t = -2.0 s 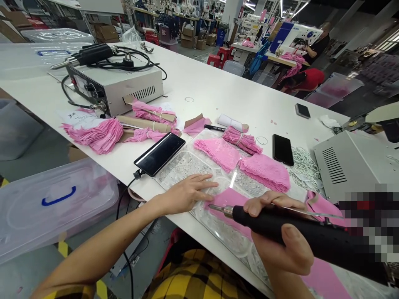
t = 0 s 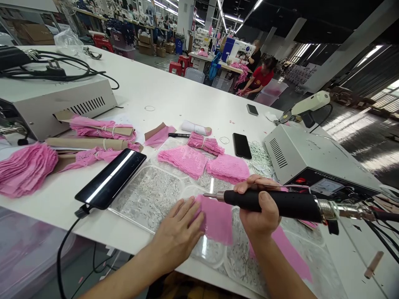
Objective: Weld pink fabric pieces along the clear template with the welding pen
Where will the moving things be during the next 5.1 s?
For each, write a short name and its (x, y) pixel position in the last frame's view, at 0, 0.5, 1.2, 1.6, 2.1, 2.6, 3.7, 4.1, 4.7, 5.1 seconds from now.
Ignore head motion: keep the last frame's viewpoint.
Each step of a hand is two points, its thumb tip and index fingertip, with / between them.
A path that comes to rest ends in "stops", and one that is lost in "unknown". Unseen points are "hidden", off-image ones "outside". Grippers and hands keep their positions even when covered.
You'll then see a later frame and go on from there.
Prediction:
black welding pen: (284, 204) (280, 204) (278, 202) (275, 201) (272, 208) (268, 207) (255, 219) (252, 218) (330, 214) (330, 218)
left hand: (201, 227)/(206, 214) (201, 227)/(205, 213) (201, 227)/(205, 213) (201, 228)/(205, 214) (179, 241)/(188, 227) (179, 242)/(188, 227) (174, 253)/(183, 236) (174, 254)/(183, 238) (178, 237)/(192, 225) (199, 244)/(212, 234)
right hand: (260, 193)/(258, 185) (257, 192)/(254, 185) (252, 191)/(251, 184) (253, 190)/(250, 185) (249, 196)/(246, 191) (244, 196)/(243, 193) (231, 209)/(228, 201) (226, 209)/(224, 204) (303, 203)/(297, 196) (304, 206)/(300, 200)

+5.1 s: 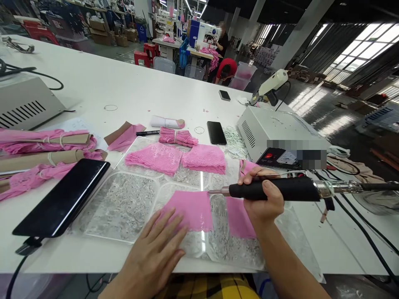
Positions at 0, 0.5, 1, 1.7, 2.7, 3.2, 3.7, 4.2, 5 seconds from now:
black welding pen: (284, 189) (282, 189) (281, 189) (271, 190) (250, 184) (299, 198) (295, 197) (293, 197) (298, 203)
left hand: (177, 243)/(189, 230) (181, 243)/(192, 231) (183, 245)/(192, 230) (182, 247)/(190, 230) (181, 247)/(190, 230) (209, 258)/(215, 239) (213, 259)/(218, 240) stops
right hand: (264, 183)/(260, 178) (261, 182)/(258, 177) (259, 182)/(257, 178) (248, 182)/(246, 178) (230, 178)/(229, 175) (273, 192)/(268, 185) (270, 192)/(264, 185) (268, 192)/(262, 187) (275, 200)/(267, 194)

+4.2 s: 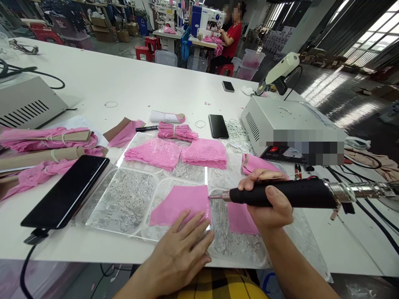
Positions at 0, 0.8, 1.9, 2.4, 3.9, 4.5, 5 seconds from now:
black welding pen: (295, 194) (300, 200) (396, 203) (390, 203) (329, 199) (336, 202) (336, 206)
left hand: (210, 253)/(215, 235) (211, 254)/(216, 236) (242, 228)/(248, 219) (243, 228)/(249, 218) (245, 234)/(248, 220) (246, 242)/(249, 230) (244, 249)/(248, 238)
right hand: (267, 188)/(261, 183) (274, 197)/(266, 190) (356, 190)/(350, 185) (352, 190)/(346, 185) (300, 187)/(296, 182) (307, 192)/(303, 185) (306, 196)/(301, 190)

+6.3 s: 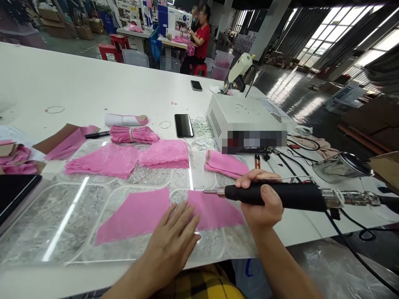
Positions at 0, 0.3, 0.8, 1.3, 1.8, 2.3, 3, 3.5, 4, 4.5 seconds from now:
black welding pen: (286, 196) (273, 192) (283, 190) (291, 192) (298, 191) (327, 204) (320, 202) (340, 214) (365, 226) (364, 227)
right hand: (261, 185)/(258, 180) (250, 184)/(248, 179) (260, 181)/(258, 177) (267, 183)/(265, 180) (275, 182)/(272, 179) (301, 197)/(296, 190) (295, 194)/(292, 190) (307, 203)/(303, 199) (328, 214)/(321, 208) (327, 214)/(317, 209)

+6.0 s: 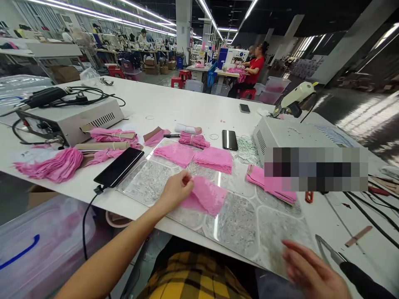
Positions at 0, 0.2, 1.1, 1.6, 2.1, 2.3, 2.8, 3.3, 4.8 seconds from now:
pink fabric piece with lace layer: (193, 202) (193, 202) (190, 197) (188, 195) (181, 136) (171, 153) hidden hidden hidden
pink fabric piece with lace layer: (208, 194) (197, 194) (191, 195) (188, 193) (181, 134) (171, 151) (166, 149) stops
sheer pink lace piece: hidden hidden hidden hidden hidden hidden (210, 157) (212, 154) (191, 199)
left hand: (189, 181)/(192, 183) (176, 190)/(179, 190) (169, 197)/(170, 194) (165, 194)/(167, 198) (166, 135)/(167, 131) (163, 145)/(162, 143) (204, 158)/(204, 154) unknown
right hand: (275, 246)/(271, 236) (234, 215)/(232, 212) (213, 186)/(211, 185) (209, 202)/(209, 207) (191, 143)/(190, 145) (188, 157)/(186, 158) (221, 164)/(217, 158) (227, 157)/(220, 155) (211, 160)/(211, 155)

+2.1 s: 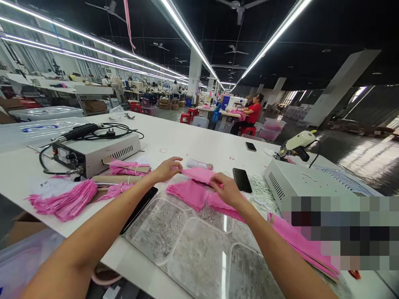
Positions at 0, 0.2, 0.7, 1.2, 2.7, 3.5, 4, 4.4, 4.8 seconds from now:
pink fabric piece with lace layer: (199, 175) (188, 192) hidden hidden hidden hidden hidden hidden hidden
pink fabric piece with lace layer: (199, 174) (188, 190) (183, 188) stops
sheer pink lace piece: hidden hidden (227, 199) (229, 196) (208, 256) stops
left hand: (184, 172)/(184, 168) (179, 182)/(178, 179) (221, 201)/(221, 195) unknown
right hand: (210, 184)/(209, 186) (205, 198)/(203, 200) (240, 210)/(235, 202) (247, 202)/(239, 199) (229, 204)/(228, 197) (225, 202)/(223, 205) (224, 204)/(223, 206) (219, 198)/(217, 199) (219, 197)/(215, 199)

